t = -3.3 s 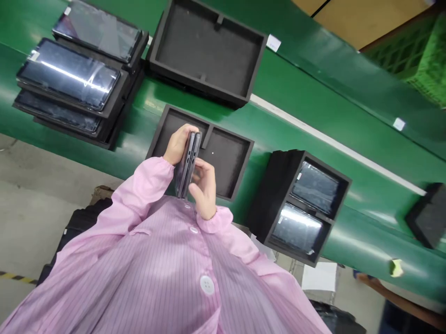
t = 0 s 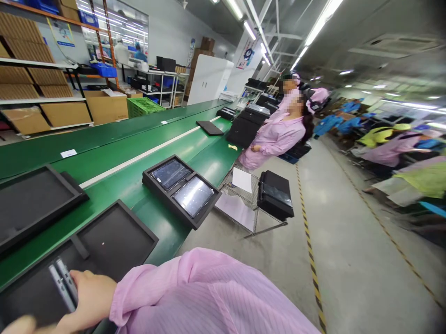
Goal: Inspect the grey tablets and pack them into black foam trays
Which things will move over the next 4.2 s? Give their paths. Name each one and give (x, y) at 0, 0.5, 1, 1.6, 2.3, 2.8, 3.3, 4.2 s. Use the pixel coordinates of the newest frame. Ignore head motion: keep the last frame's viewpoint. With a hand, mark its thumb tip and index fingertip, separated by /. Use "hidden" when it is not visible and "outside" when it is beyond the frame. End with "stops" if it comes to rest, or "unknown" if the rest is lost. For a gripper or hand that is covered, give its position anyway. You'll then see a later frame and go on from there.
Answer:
grey tablet in clear film: (68, 283) (79, 278) (78, 285) (61, 294) (80, 306) (55, 293) (57, 285) (57, 283)
grey tablet in clear film: (60, 288) (69, 288) (70, 295) (54, 302) (69, 316) (49, 299) (52, 291) (51, 291)
right hand: outside/(67, 274) (70, 319)/(67, 285) (59, 313)/(62, 287) (61, 295)/(54, 289) outside/(54, 314) outside/(66, 303) (86, 315)/(68, 299) (91, 318)/(71, 298)

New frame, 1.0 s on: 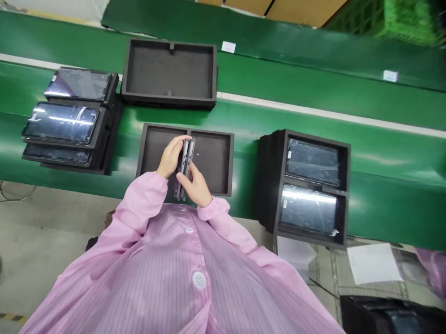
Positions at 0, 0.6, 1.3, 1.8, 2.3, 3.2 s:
grey tablet in clear film: (188, 169) (179, 163) (176, 177) (169, 154) (172, 152) (174, 151)
grey tablet in clear film: (182, 169) (174, 163) (169, 175) (165, 154) (169, 152) (170, 152)
left hand: (182, 140)/(191, 140) (171, 135)/(181, 135) (157, 143)/(170, 150) (163, 121)/(167, 123) (159, 120)/(171, 124) (155, 124)/(167, 125)
right hand: (175, 173)/(178, 158) (180, 164)/(174, 154) (166, 199)/(170, 168) (164, 193)/(169, 165) (175, 184)/(171, 164) (176, 189)/(172, 166)

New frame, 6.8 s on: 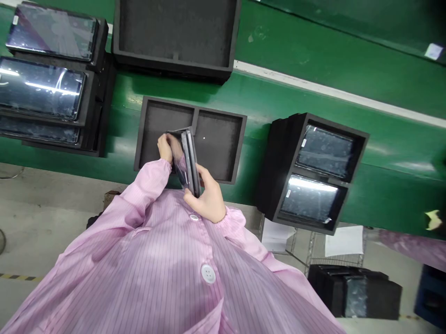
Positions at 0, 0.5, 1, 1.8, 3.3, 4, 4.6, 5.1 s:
grey tablet in clear film: (192, 162) (187, 149) (184, 140) (192, 139) (201, 159) (189, 156) (161, 147) (180, 133)
grey tablet in clear film: (185, 162) (181, 151) (179, 143) (186, 140) (192, 157) (183, 155) hidden hidden

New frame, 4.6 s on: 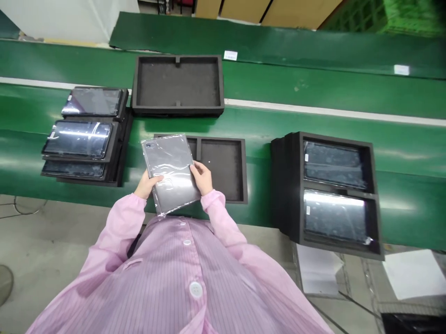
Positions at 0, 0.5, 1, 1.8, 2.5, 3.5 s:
grey tablet in clear film: (171, 174) (188, 162) (186, 157) (228, 167) (221, 164) (221, 164)
grey tablet in clear film: hidden hidden hidden (162, 173) (170, 171) (180, 165)
left hand: (164, 175)/(160, 167) (178, 190)/(176, 170) (175, 186)/(174, 171) (156, 178)/(154, 176) (161, 190)/(161, 180) unknown
right hand: (190, 165)/(189, 163) (211, 163)/(209, 165) (182, 187)/(184, 190) (237, 175)/(239, 175) (195, 167)/(195, 165) (207, 173)/(212, 162)

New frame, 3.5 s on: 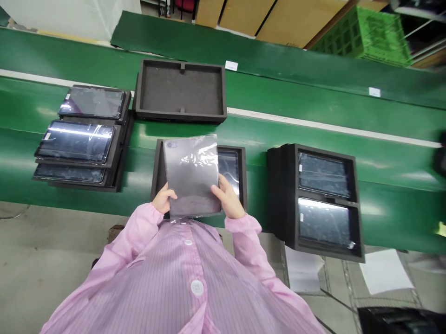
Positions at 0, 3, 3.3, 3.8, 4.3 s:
grey tablet in clear film: (229, 173) (333, 223) (347, 223) stops
grey tablet in clear film: (192, 176) (316, 165) (339, 171) stops
black two-slot foam tray: (200, 179) (319, 196) (343, 199) stops
stack of foam trays with tablets: (84, 135) (84, 135) (84, 135) (84, 135) (71, 145)
right hand: (216, 184)/(220, 171) (370, 255)/(353, 247) unknown

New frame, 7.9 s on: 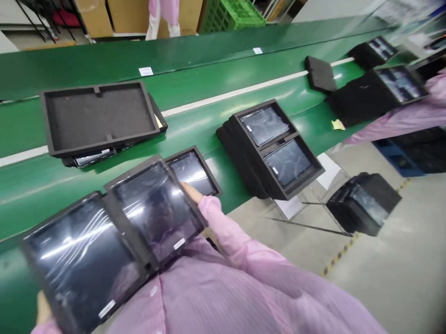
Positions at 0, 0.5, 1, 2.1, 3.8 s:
clear protective film: hidden hidden (150, 210) (156, 277) (163, 192)
clear protective film: hidden hidden (200, 180) (200, 180) (185, 212)

